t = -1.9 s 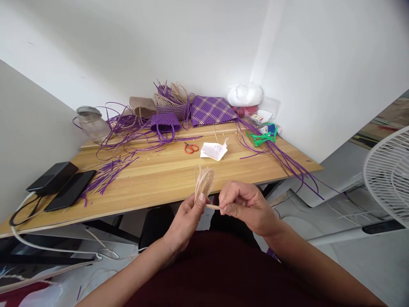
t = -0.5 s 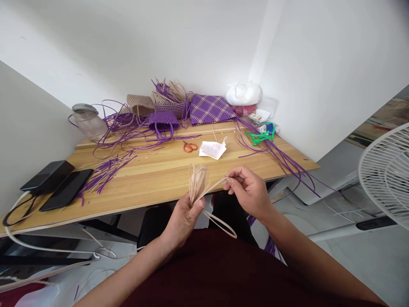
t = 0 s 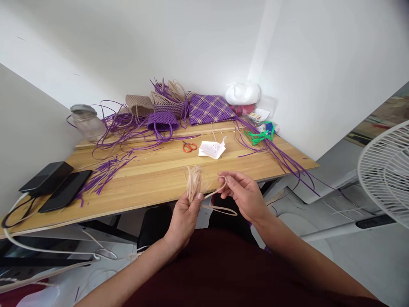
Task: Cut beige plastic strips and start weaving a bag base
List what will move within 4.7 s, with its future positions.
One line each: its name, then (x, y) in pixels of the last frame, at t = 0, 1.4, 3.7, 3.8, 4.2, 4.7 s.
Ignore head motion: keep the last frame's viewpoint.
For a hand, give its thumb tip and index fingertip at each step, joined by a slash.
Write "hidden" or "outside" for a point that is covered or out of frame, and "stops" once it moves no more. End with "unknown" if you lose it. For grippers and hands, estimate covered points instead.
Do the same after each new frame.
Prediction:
bundle of looped beige plastic strips: (194, 189) (204, 195) (197, 196) stops
left hand: (203, 193)/(201, 200) (208, 202)/(208, 210) unknown
right hand: (226, 177)/(220, 174) (225, 182)/(223, 179) (211, 200)/(208, 198) (217, 197)/(214, 198) (223, 193)/(224, 194) (224, 189)/(227, 196)

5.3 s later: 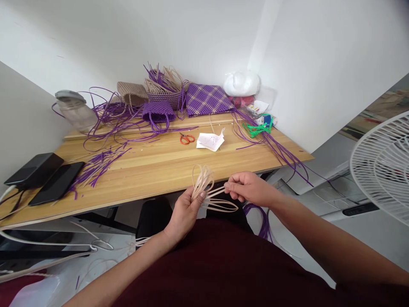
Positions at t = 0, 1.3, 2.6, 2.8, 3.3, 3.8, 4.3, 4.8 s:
bundle of looped beige plastic strips: (203, 188) (201, 190) (204, 190) (208, 195) (208, 195) (210, 194) (209, 194) (207, 195)
left hand: (205, 191)/(208, 190) (202, 190)/(202, 198) (204, 191)/(206, 202) (208, 195)/(208, 206) (208, 197)/(209, 205) (210, 197)/(214, 203) (210, 196)/(212, 205) (208, 195)/(212, 198)
right hand: (222, 185)/(228, 193) (228, 192)/(239, 204) (214, 194)/(212, 198) (217, 207)/(228, 214) (219, 192)/(221, 195) (221, 189)/(224, 190) (218, 188)/(220, 185) (216, 187)/(214, 188)

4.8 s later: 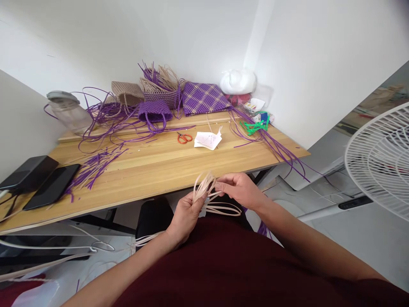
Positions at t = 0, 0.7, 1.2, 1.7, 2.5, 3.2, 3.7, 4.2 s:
bundle of looped beige plastic strips: (205, 194) (199, 194) (204, 201) (204, 202) (207, 199) (210, 200) stops
left hand: (207, 193)/(210, 196) (197, 186)/(204, 197) (205, 191)/(203, 201) (206, 192)/(205, 199) (208, 197)/(204, 203) (209, 201)/(205, 206) (208, 201)/(206, 206) (207, 202)/(202, 207)
right hand: (215, 185)/(212, 187) (222, 195)/(224, 202) (222, 196)/(223, 201) (206, 187)/(208, 188) (226, 196)/(231, 200) (225, 199)/(231, 203) (226, 198)/(229, 197) (228, 202)/(228, 203)

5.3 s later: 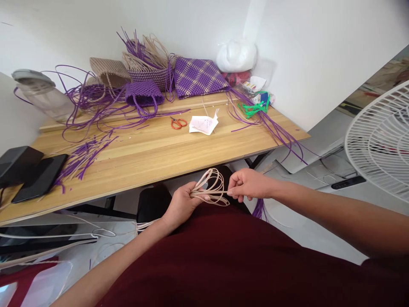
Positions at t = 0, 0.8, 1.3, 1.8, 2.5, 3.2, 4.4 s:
left hand: (209, 196)/(204, 195) (205, 186)/(200, 194) (202, 187)/(198, 194) (202, 188)/(196, 198) (200, 187)/(197, 199) stops
right hand: (229, 195)/(232, 194) (228, 195)/(235, 198) (219, 181)/(220, 188) (216, 171)/(218, 176) (213, 172)/(215, 171) (221, 174)/(222, 179) (218, 167)/(222, 170)

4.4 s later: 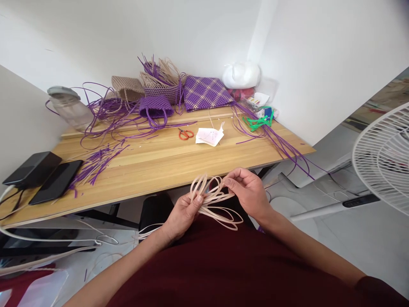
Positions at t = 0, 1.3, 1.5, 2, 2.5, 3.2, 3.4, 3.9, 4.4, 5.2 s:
left hand: (204, 196)/(207, 202) (204, 196)/(204, 202) (203, 195)/(204, 201) (200, 196)/(201, 202) (198, 192)/(200, 202) (197, 187)/(201, 195) (199, 188)/(200, 196) (198, 189)/(200, 195) (204, 192)/(211, 192) (205, 194)/(212, 203)
right hand: (224, 179)/(227, 182) (219, 183)/(219, 186) (220, 183)/(220, 185) (220, 183)/(222, 185) (219, 184)/(217, 179) (224, 189)/(223, 190) (224, 187)/(222, 193) (211, 185)/(213, 187) (216, 182)/(216, 179) (218, 182)/(221, 185)

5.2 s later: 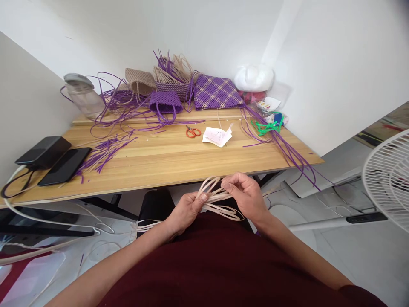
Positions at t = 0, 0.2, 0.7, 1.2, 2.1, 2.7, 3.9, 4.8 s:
bundle of looped beige plastic strips: (213, 197) (214, 197) (210, 191) (211, 192) (209, 198) (216, 212) (214, 206) (205, 187)
left hand: (210, 193)/(215, 203) (209, 194)/(214, 205) (207, 191)/(210, 197) (208, 196)/(208, 197) (208, 197)/(207, 199) (210, 213)/(217, 221) (204, 203)/(208, 224) (194, 186)/(199, 209)
right hand: (224, 183)/(226, 187) (225, 182)/(227, 186) (216, 183)/(217, 175) (221, 177)/(219, 178) (214, 187)/(213, 191) (213, 186)/(204, 181) (215, 190)/(203, 183) (204, 162)/(203, 167)

